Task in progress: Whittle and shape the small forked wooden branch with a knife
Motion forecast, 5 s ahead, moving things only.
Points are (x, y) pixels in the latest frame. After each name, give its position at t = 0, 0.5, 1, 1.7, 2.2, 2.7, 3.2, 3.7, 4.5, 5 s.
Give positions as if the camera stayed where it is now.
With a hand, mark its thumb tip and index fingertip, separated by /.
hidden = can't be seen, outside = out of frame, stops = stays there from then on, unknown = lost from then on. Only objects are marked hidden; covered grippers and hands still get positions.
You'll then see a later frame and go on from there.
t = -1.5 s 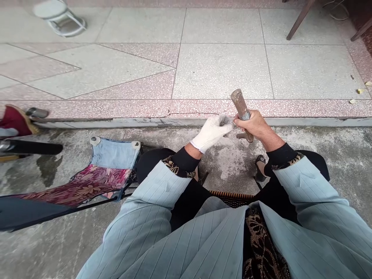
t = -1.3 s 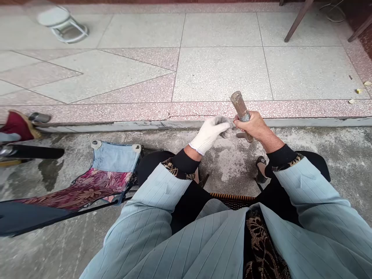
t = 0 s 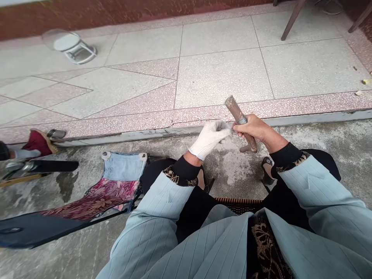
left hand: (233, 131)/(228, 132) (231, 134)/(228, 136) (231, 130)/(231, 127) (227, 131)/(230, 133) (225, 128)/(227, 131) (223, 127)/(226, 128) (222, 124)/(226, 130) (225, 128)/(226, 125) (223, 129)/(228, 122) (225, 129)/(224, 129)

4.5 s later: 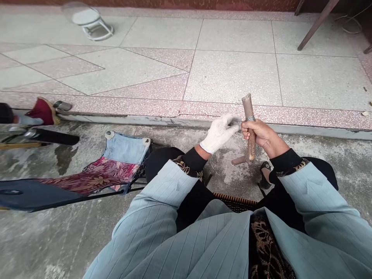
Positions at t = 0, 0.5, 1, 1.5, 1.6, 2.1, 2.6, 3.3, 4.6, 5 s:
forked wooden branch wrapped with wire: (251, 126) (247, 119) (255, 121) (252, 121) (252, 121) (249, 120) (249, 123) (244, 125) (249, 119) (251, 117)
left hand: (235, 126)/(240, 120) (237, 127)/(235, 127) (243, 138)/(243, 141) (241, 128)/(241, 128) (241, 126)/(241, 126) (240, 126)/(239, 128) (239, 124)/(237, 125) (238, 131)/(236, 132) (236, 124)/(237, 127) (235, 125)/(236, 124)
right hand: (241, 127)/(245, 128) (243, 124)/(247, 125) (247, 122)/(247, 122) (244, 122)/(244, 124) (243, 123)/(243, 124) (241, 125)/(242, 124) (240, 127)/(242, 127) (239, 133)/(242, 132) (240, 124)/(241, 123) (242, 122)/(242, 121)

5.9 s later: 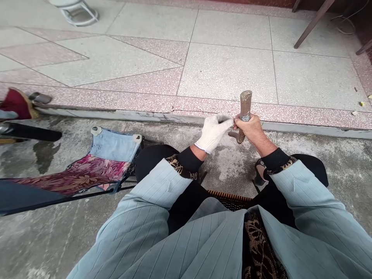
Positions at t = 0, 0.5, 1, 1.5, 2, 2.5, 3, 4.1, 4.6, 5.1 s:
left hand: (232, 121)/(234, 121) (232, 122)/(231, 125) (234, 121)/(232, 123) (231, 123)/(230, 125) (233, 121)/(232, 124) (232, 126)/(229, 129) (233, 128)/(229, 131) (231, 123)/(232, 125) (232, 124)/(233, 124) (234, 123)/(236, 122)
right hand: (236, 121)/(235, 120) (233, 122)/(234, 121) (235, 120)/(236, 120) (234, 122)/(234, 122) (234, 122)/(236, 122) (239, 127)/(242, 127) (238, 130)/(242, 128) (238, 122)/(239, 122) (236, 122)/(238, 123) (239, 121)/(241, 122)

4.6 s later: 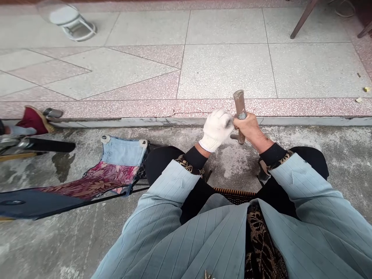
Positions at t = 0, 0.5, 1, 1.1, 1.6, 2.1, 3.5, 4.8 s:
forked wooden branch wrapped with wire: (241, 115) (243, 115) (245, 115) (245, 113) (247, 113) (243, 112) (245, 114) (260, 104)
left hand: (229, 123)/(230, 123) (231, 121)/(233, 121) (230, 118)/(232, 119) (232, 119)/(234, 119) (230, 119)/(232, 121) (231, 121)/(232, 123) (233, 124)/(233, 127) (228, 139)/(227, 141)
right hand: (233, 120)/(235, 121) (236, 119)/(238, 120) (237, 118)/(238, 117) (237, 117)/(239, 117) (239, 117)/(239, 116) (238, 117)/(241, 118) (240, 118)/(243, 118) (255, 108)/(258, 110)

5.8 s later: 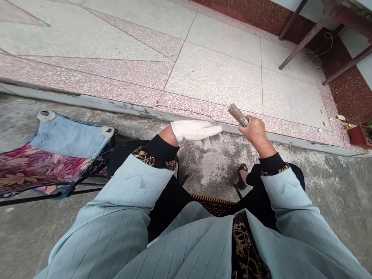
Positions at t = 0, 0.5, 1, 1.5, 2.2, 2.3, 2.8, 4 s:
forked wooden branch wrapped with wire: (244, 121) (240, 123) (243, 122) (240, 124) (244, 123) (245, 123) (250, 124) (257, 121)
left hand: (222, 133)/(221, 137) (237, 138)/(238, 138) (233, 133)/(234, 139) (233, 134)/(233, 139) (230, 143)/(226, 149) (230, 144)/(227, 150) (226, 147)/(226, 152) (223, 122)/(226, 118)
right hand: (241, 126)/(243, 123) (235, 128)/(238, 130) (235, 128)/(237, 128) (234, 129)/(237, 130) (239, 126)/(242, 127) (239, 126)/(242, 128) (243, 128)/(243, 127) (248, 122)/(250, 120)

